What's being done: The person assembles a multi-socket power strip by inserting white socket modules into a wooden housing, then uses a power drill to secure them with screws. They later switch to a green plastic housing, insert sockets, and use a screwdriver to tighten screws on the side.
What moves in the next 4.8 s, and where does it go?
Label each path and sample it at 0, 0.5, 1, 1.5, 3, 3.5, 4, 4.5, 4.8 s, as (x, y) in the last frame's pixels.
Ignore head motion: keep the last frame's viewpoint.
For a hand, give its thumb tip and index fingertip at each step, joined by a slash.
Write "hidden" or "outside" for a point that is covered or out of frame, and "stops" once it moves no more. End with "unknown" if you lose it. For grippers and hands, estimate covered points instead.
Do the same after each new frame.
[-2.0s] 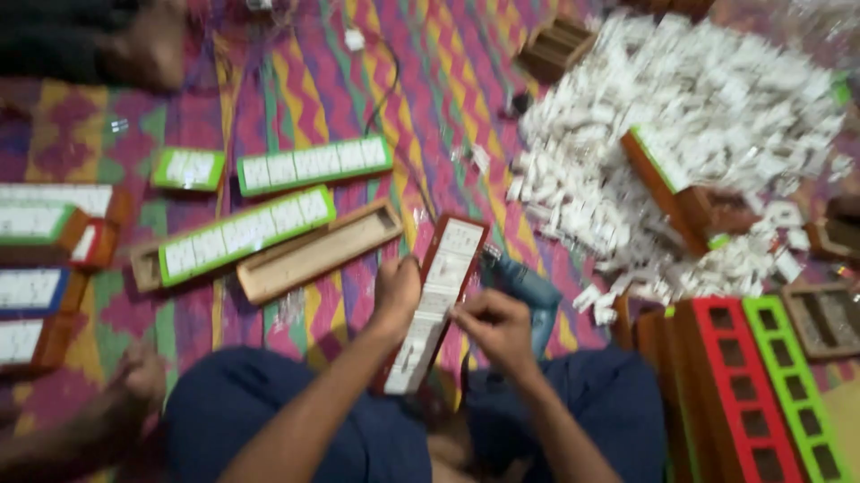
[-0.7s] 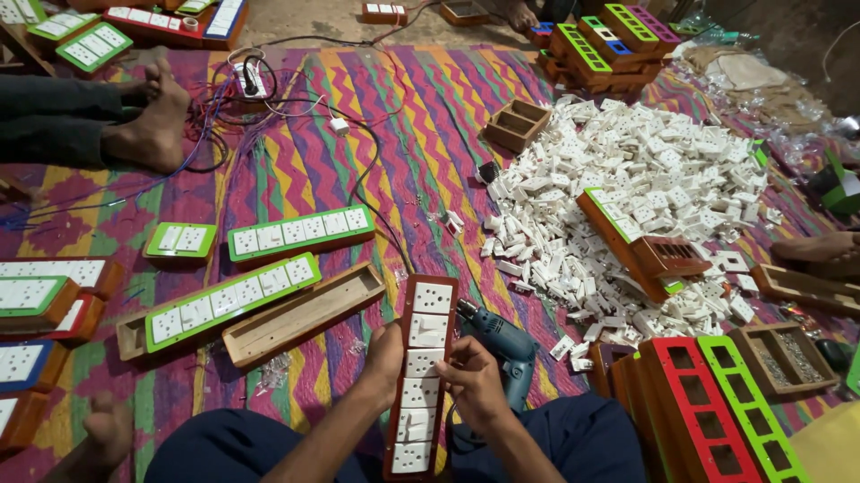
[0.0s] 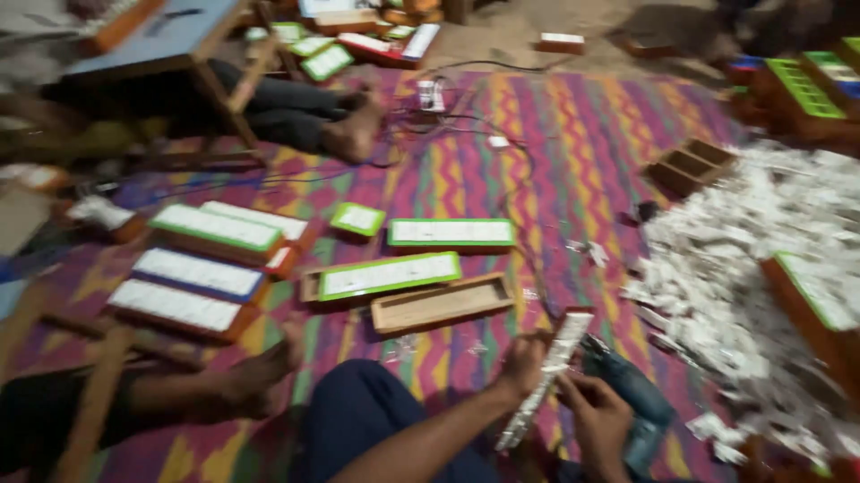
red-brown panel with white sockets: (546, 378) (564, 398) (579, 390) (667, 415) (652, 457) (635, 443) (658, 427) (634, 428) (635, 418)
left hand: (549, 326)/(578, 341) (567, 350)/(595, 353) (579, 345)/(602, 351) (620, 388)/(628, 380) (604, 436)/(635, 432) (611, 410)/(620, 402) (621, 403)/(639, 397) (609, 397)/(616, 390) (604, 394)/(606, 384)
right hand: (566, 384)/(567, 382) (582, 401)/(580, 398) (594, 390)/(575, 385) (662, 412)/(634, 404) (618, 426)/(600, 427) (610, 424)/(596, 427) (633, 419)/(629, 419) (641, 409)/(613, 401) (682, 405)/(617, 391)

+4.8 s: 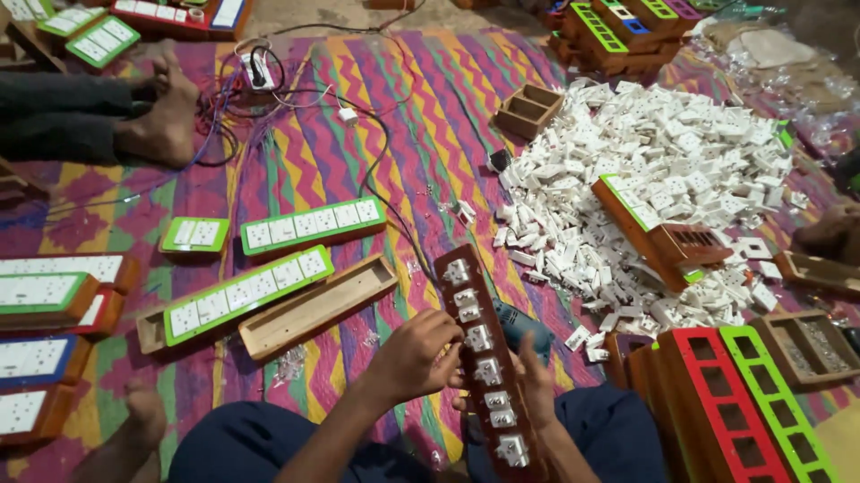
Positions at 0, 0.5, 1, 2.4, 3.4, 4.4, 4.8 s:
red-brown panel with white sockets: (488, 365) (488, 373) (497, 377) (489, 381) (476, 349) (476, 369) (480, 369)
left hand: (457, 350)/(457, 340) (465, 355)/(464, 344) (465, 358)/(478, 342) (477, 360)/(479, 348) (461, 346)/(464, 334) (454, 346)/(456, 320) (454, 347)/(448, 337)
right hand: (525, 340)/(470, 341) (481, 361)/(474, 347) (501, 364)/(474, 352) (494, 363)/(465, 357) (492, 349)/(475, 340) (483, 365)/(456, 350) (484, 360)/(457, 350)

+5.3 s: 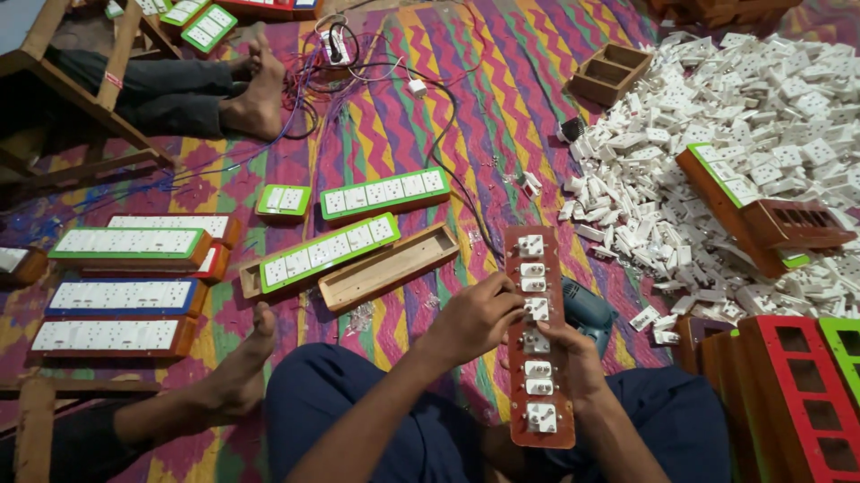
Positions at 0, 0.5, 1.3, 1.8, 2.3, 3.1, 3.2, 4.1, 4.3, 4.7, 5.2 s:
red-brown panel with white sockets: (539, 335) (535, 334) (479, 284) (454, 247) (448, 243) (443, 249) (443, 249) (448, 255) stops
teal power drill: (585, 307) (585, 307) (587, 303) (557, 287) (524, 268) (536, 297) (535, 296) (542, 298) stops
left hand: (521, 317)/(518, 305) (509, 300)/(509, 295) (486, 272)/(485, 264) (468, 233)/(462, 218) (462, 237)/(465, 226) (444, 238)/(452, 237) (445, 237)/(450, 244) (453, 248)/(446, 271) (453, 248)/(455, 265) (457, 247)/(457, 262) (465, 246)/(456, 256)
right hand: (545, 325)/(522, 318) (540, 328)/(519, 319) (582, 311)/(601, 312) unknown

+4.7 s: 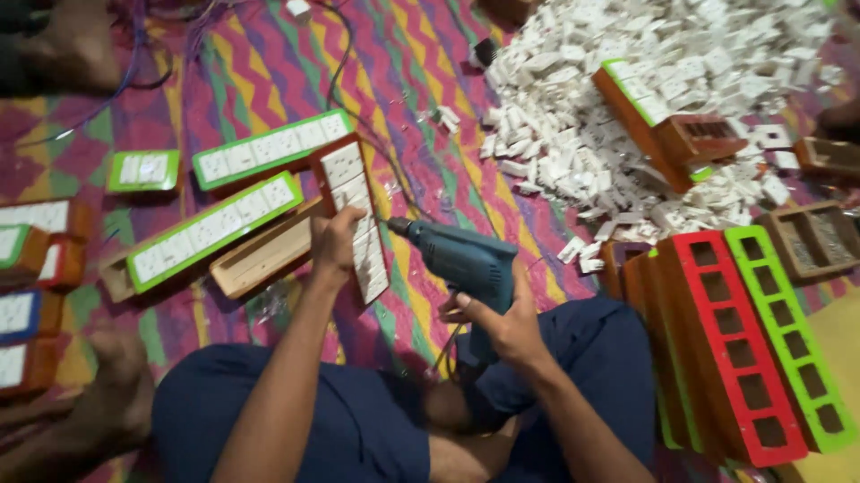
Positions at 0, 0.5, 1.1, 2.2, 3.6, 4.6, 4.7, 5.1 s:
teal power drill: (465, 260) (463, 262) (449, 269) (448, 274) (474, 285) stops
left hand: (357, 208)/(360, 225) (364, 206)/(358, 218) (351, 215)/(342, 220) (354, 216)/(344, 217) (386, 214)/(378, 224) (384, 213)/(379, 213) stops
right hand: (464, 300)/(482, 260) (466, 302)/(481, 254) (453, 307)/(465, 261) (448, 315)/(465, 272) (478, 318)/(489, 282) stops

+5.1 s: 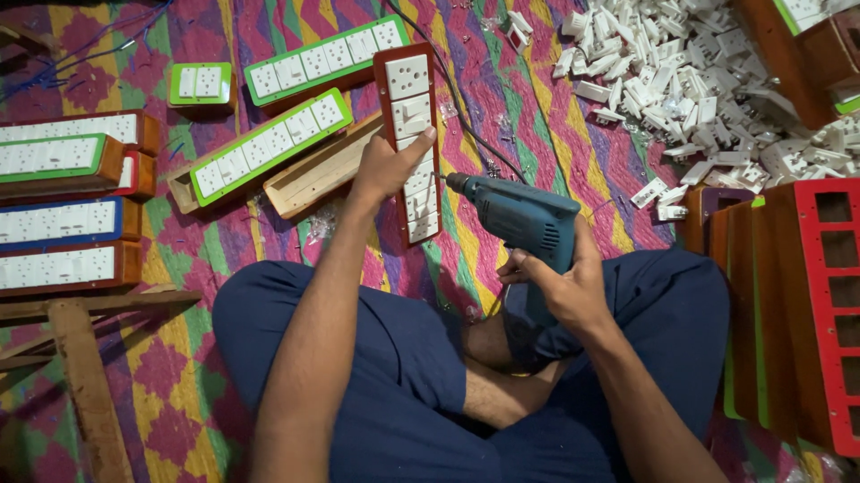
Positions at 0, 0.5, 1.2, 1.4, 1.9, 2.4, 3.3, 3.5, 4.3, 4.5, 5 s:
red-brown panel with white sockets: (411, 145) (416, 143) (429, 167) (436, 172) (433, 176) (432, 174) (435, 170) (437, 171) (432, 182) stops
teal power drill: (524, 219) (517, 218) (531, 221) (531, 220) (525, 218) (525, 215) (526, 209) (531, 206) (554, 249) (546, 246) (541, 246)
left hand: (432, 135)/(429, 135) (426, 130)/(421, 154) (417, 137)/(424, 143) (446, 188)/(431, 160) (431, 200)/(420, 186) (431, 199)/(416, 181) (432, 195)/(420, 178) (435, 196)/(420, 178) (433, 210)/(414, 174) (434, 210)/(411, 175) (438, 219)/(411, 181)
right hand: (519, 253)/(537, 216) (507, 250)/(529, 217) (526, 243)/(538, 213) (525, 244)/(540, 212) (522, 246)/(533, 215) (522, 243)/(533, 213) (523, 232)/(531, 211) (529, 226)/(531, 205) (552, 274)/(556, 250) (545, 274)/(548, 249) (538, 272)/(544, 246)

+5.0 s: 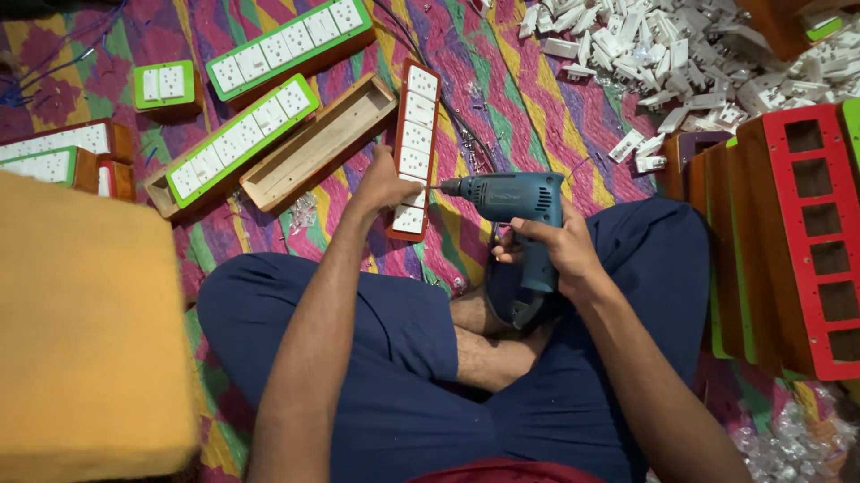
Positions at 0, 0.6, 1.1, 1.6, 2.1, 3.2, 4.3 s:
left hand: (420, 186)/(390, 152) (425, 180)/(378, 137) (420, 175)/(375, 138) (417, 177)/(369, 132) (410, 179)/(380, 140) (402, 198)/(397, 185) (407, 199)/(405, 188)
right hand: (515, 222)/(520, 197) (509, 215)/(508, 199) (512, 201)/(510, 189) (511, 204)/(508, 190) (513, 206)/(514, 196) (519, 215)/(517, 197) (518, 221)/(518, 197)

